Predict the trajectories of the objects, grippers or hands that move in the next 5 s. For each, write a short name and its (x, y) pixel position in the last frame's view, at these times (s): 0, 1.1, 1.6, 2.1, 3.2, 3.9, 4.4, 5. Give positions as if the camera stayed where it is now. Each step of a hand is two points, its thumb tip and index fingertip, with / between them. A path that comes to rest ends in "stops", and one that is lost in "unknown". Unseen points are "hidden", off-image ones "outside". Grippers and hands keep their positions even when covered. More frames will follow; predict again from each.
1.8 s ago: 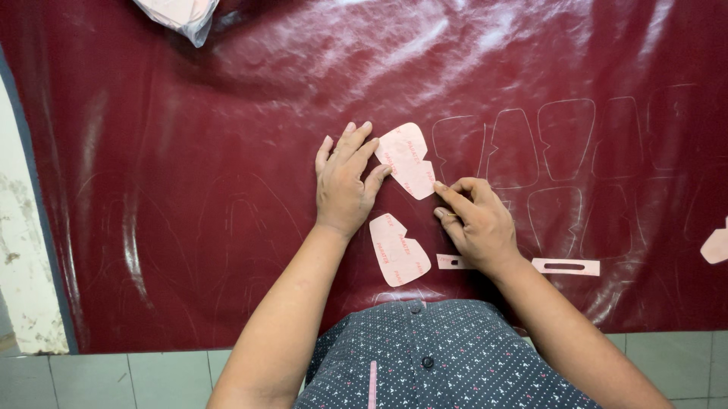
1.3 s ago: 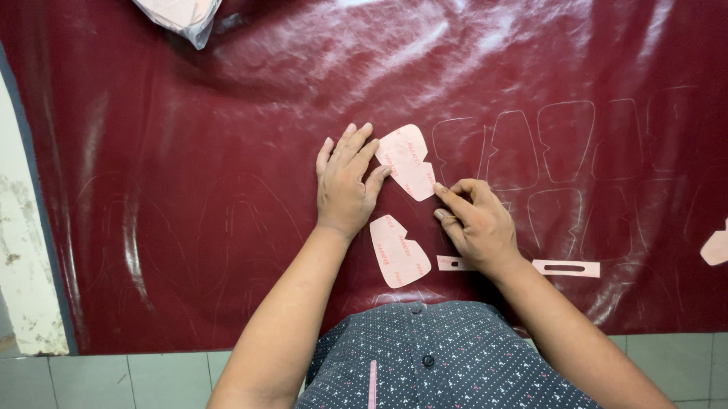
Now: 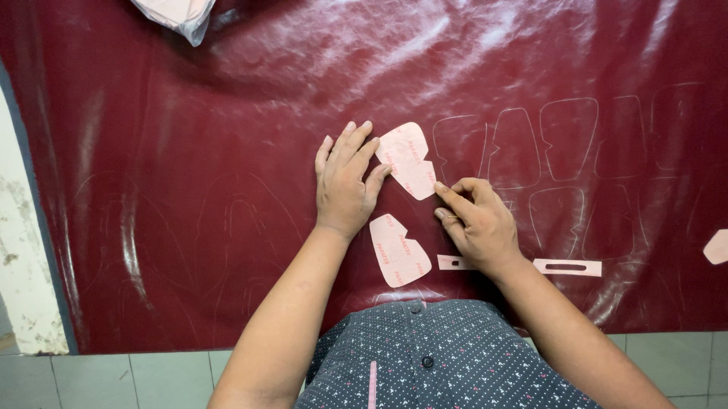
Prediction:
thin gold marking pen: hidden hidden hidden hidden hidden (449, 161) (455, 191) (432, 201)
left hand: (387, 168)/(377, 141) (414, 198)/(395, 150) (415, 199)/(407, 162) (414, 198)/(406, 161) (421, 191)/(419, 160) (418, 195)/(418, 162) (410, 184)/(415, 169) (392, 175)/(412, 169)
right hand: (438, 214)/(437, 187) (438, 214)/(437, 186) (438, 213)/(437, 186) (440, 215)/(438, 188) (422, 117)/(424, 112) (445, 166)/(447, 159) (454, 198)/(457, 191) (435, 207)/(437, 201)

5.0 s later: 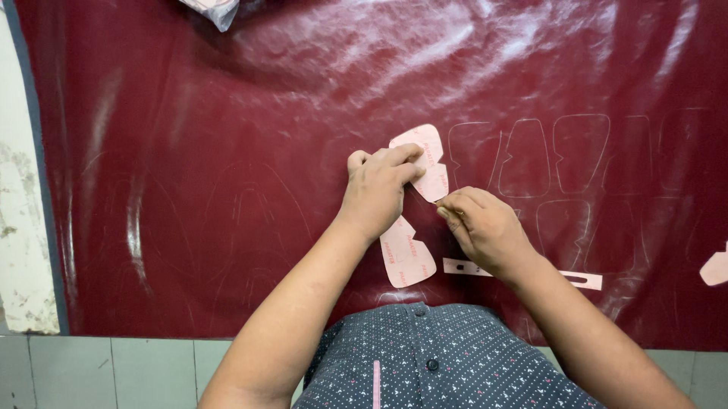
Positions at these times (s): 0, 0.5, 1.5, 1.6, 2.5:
pink notched pattern template: (422, 160) (421, 156) (412, 168) (411, 164) (376, 162)
thin gold marking pen: (439, 206) (427, 183) (403, 138) (408, 133) hidden
left hand: (400, 177)/(420, 172) (404, 182)/(421, 175) (433, 213)/(426, 184) (433, 213)/(421, 176) (358, 265)/(348, 231)
right hand: (441, 212)/(444, 206) (421, 193)/(420, 185) (396, 143)/(401, 143) (400, 138)/(405, 138) (506, 264)/(520, 248)

